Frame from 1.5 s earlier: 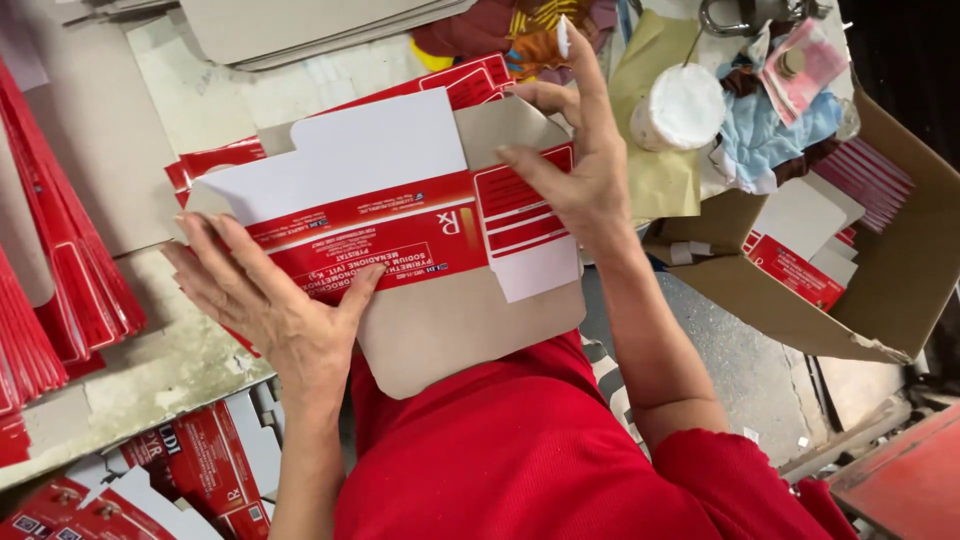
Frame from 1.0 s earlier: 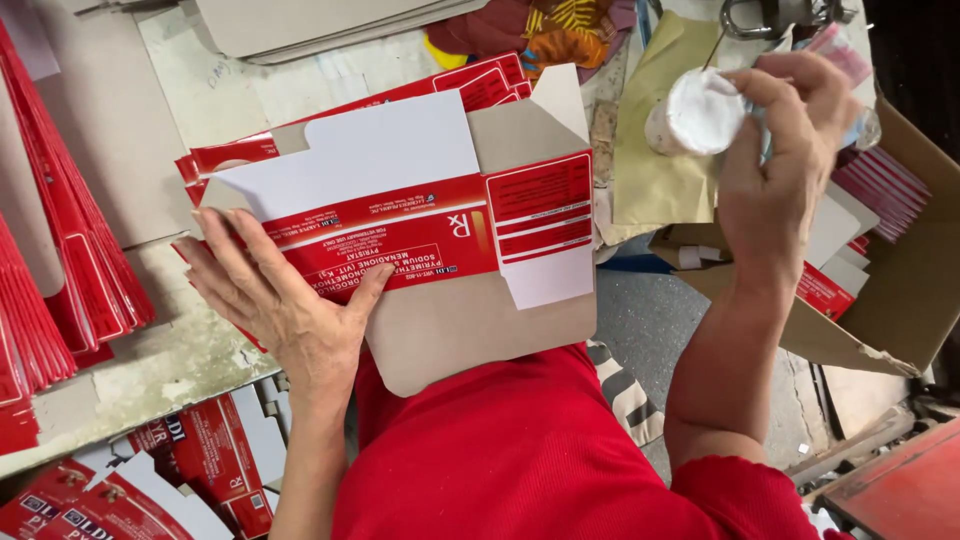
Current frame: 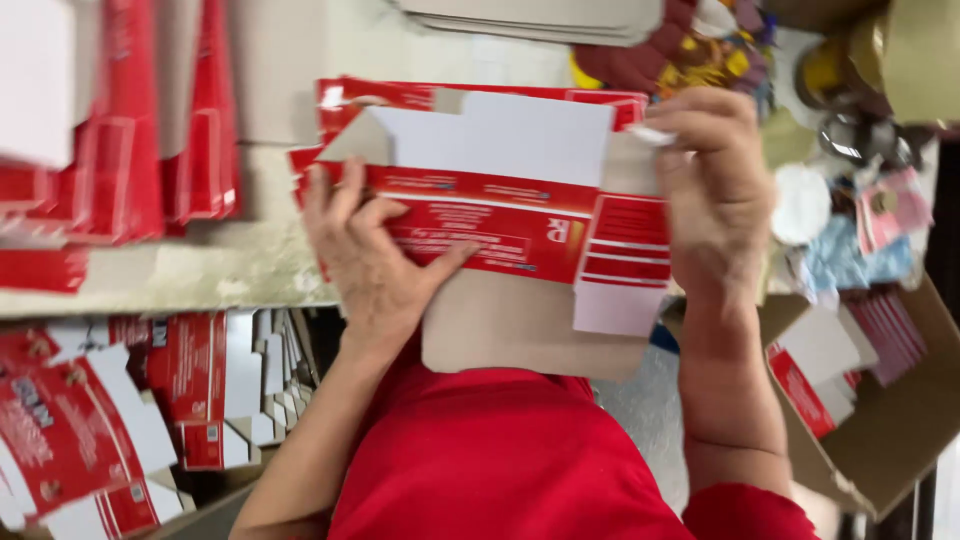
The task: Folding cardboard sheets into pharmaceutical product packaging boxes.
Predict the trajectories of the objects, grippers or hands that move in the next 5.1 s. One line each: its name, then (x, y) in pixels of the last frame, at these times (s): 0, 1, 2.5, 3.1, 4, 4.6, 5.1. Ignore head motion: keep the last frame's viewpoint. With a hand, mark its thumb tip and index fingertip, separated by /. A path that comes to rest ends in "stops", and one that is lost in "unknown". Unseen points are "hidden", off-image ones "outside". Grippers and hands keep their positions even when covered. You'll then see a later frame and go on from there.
red and white carton with glued flaps: (495, 225) (482, 263) (513, 282) (466, 230) (461, 274) hidden hidden
stack of folded red cartons: (427, 96) (427, 96) (427, 96) (427, 96) (480, 208) (524, 175) (522, 83)
left hand: (480, 245)/(390, 201) (462, 221)/(492, 149) (537, 267)/(520, 256) (470, 217)/(414, 69) (440, 291)/(423, 162) (457, 293)/(427, 126) (488, 190)/(426, 7)
right hand: (664, 152)/(657, 146) (646, 182)/(755, 134) (636, 230)/(653, 88) (578, 116)/(564, 17) (537, 281)/(501, 107) (596, 273)/(602, 25) (551, 201)/outside

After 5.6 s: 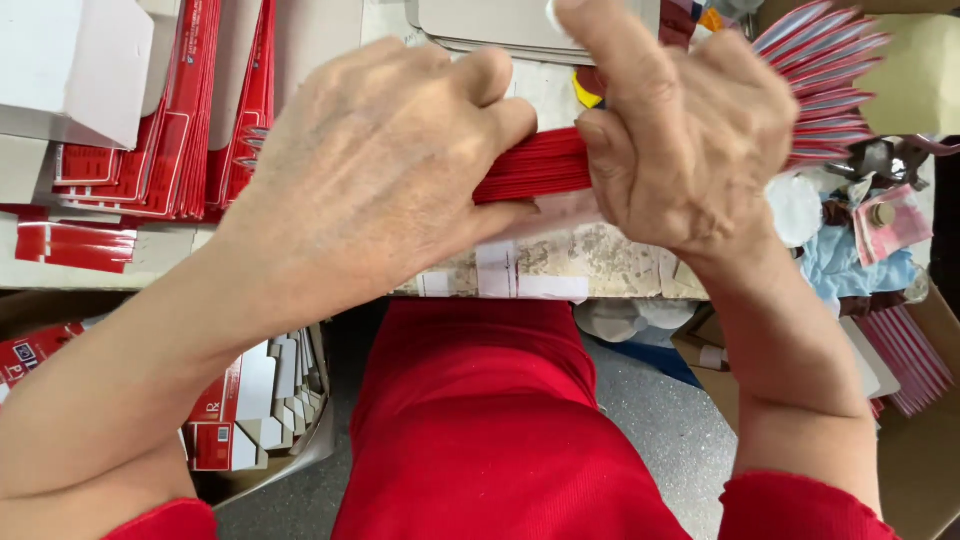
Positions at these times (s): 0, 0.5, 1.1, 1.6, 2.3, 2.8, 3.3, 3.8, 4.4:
stack of folded red cartons: (547, 158) (537, 91) (536, 114) (499, 90) (386, 122) (391, 132) (465, 131) (495, 129) (484, 131)
multicolored patchwork cloth: (660, 45) (660, 45) (660, 45) (660, 45) (660, 45) (660, 45) (660, 45) (660, 45) (734, 94)
left hand: (528, 217)/(474, 145) (469, 147)/(470, 9) (539, 199)/(548, 18) (549, 170)/(533, 15) (292, 221)/(228, 11) (292, 200)/(252, 73) (543, 212)/(529, 32) (537, 226)/(606, 50) (533, 221)/(616, 100)
right hand: (593, 114)/(601, 2) (632, 179)/outside (761, 212)/outside (715, 219)/outside (578, 189)/outside (584, 171)/outside (609, 193)/outside (714, 109)/(712, 69) (749, 137)/(740, 60)

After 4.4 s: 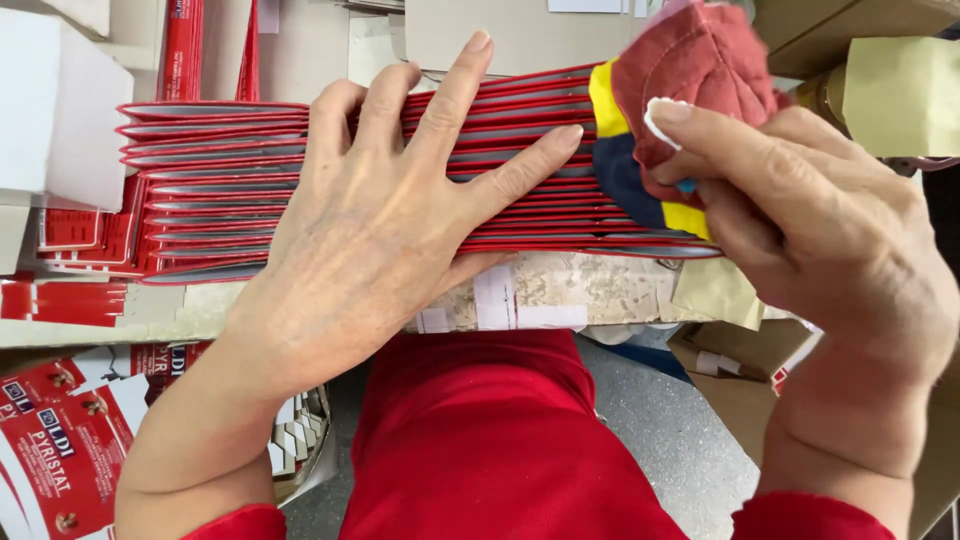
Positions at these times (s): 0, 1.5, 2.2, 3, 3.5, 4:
multicolored patchwork cloth: (682, 120) (722, 115) (639, 46) stops
left hand: (502, 249)/(568, 131) (488, 246)/(542, 134) (483, 257)/(556, 129) (473, 257)/(560, 124) (467, 268)/(559, 137) (468, 277)/(568, 149)
right hand: (704, 157)/(683, 89) (770, 75)/(731, 67) (833, 139)/(840, 83) (714, 271)/(891, 228) (747, 263)/(856, 201) (766, 229)/(826, 149)

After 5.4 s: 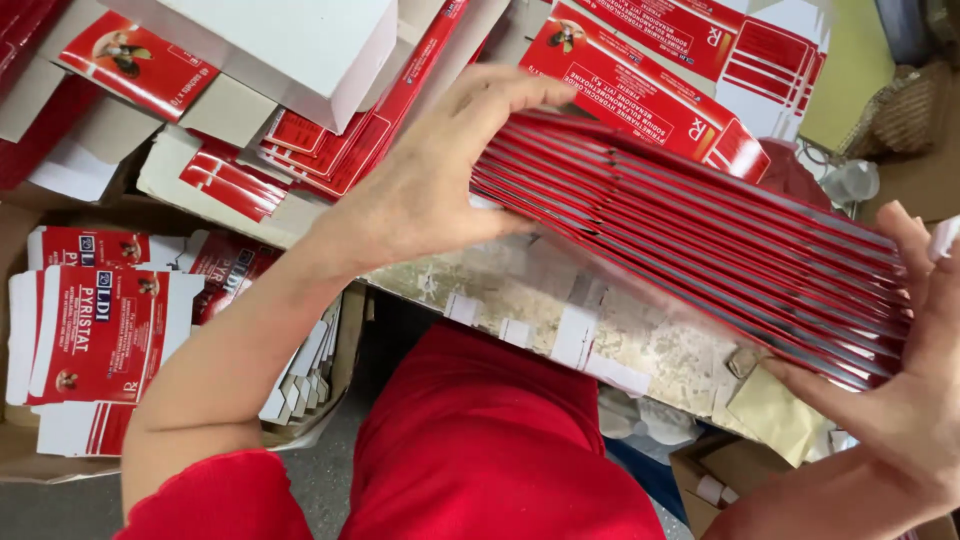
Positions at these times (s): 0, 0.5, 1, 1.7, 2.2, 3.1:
stack of folded red cartons: (682, 237) (693, 229) (684, 240) (671, 238) (666, 236) (701, 197)
left hand: (537, 233)/(548, 120) (547, 226)/(593, 123) (558, 268)/(597, 118) (514, 244)/(522, 85) (518, 196)/(541, 173) (373, 90)/(384, 110)
right hand: (779, 347)/(930, 224) (775, 314)/(919, 215) (794, 338)/(906, 244) (782, 328)/(948, 225) (792, 334)/(862, 291) (806, 315)/outside

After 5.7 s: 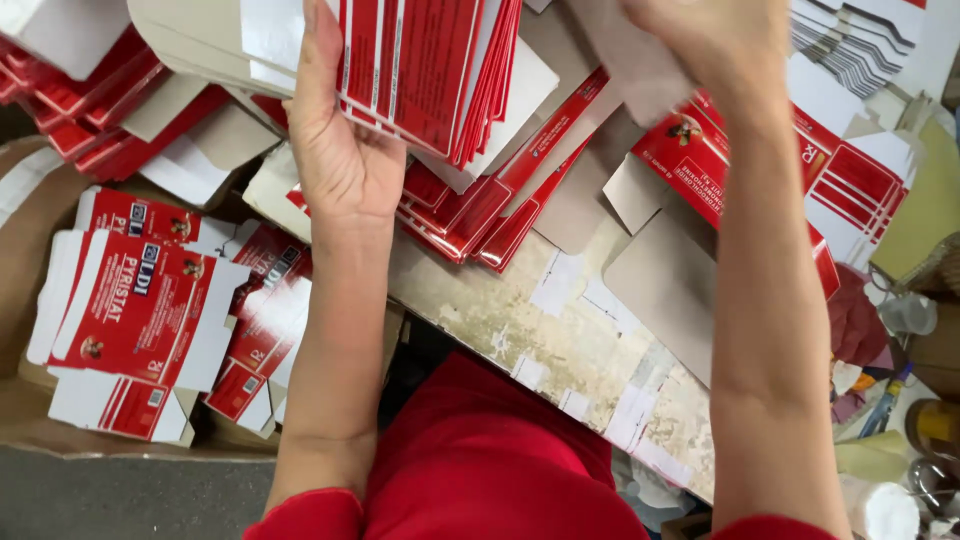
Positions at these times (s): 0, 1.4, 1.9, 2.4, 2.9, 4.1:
stack of folded red cartons: (413, 60) (494, 77) (443, 78) (330, 103) stops
large white rectangular block: (638, 52) (799, 82) (799, 82) (799, 82) (767, 90) (408, 46)
white rectangular block: hidden (781, 28) (676, 17) (593, 8) outside hidden
left hand: (307, 38)/(328, 2) (361, 95)/(380, 80) (313, 71)/(348, 63) (339, 114)/(264, 52) (342, 142)/(330, 83) (397, 167)/(346, 136)
right hand: (676, 35)/(717, 0) (797, 49)/(850, 21) unknown

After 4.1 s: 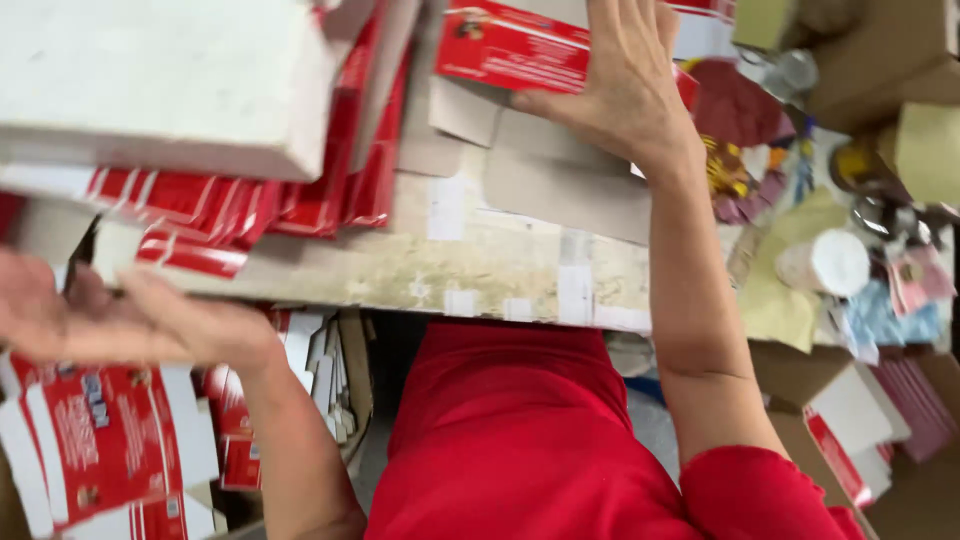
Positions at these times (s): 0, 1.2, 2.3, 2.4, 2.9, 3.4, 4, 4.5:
flat folded red carton: hidden (512, 200) (486, 239) (489, 238) (486, 233) (541, 348) (541, 348) hidden
red carton with open white flaps: hidden hidden outside outside (539, 39) (550, 154) (497, 207) (555, 227)
left hand: (164, 250)/(60, 261) (391, 157)/(365, 97) (450, 210)/(459, 182) (451, 212)/(461, 184) (458, 210)/(480, 176) (336, 153)/(395, 127) (384, 170)/(396, 128) (441, 168)/(454, 146)

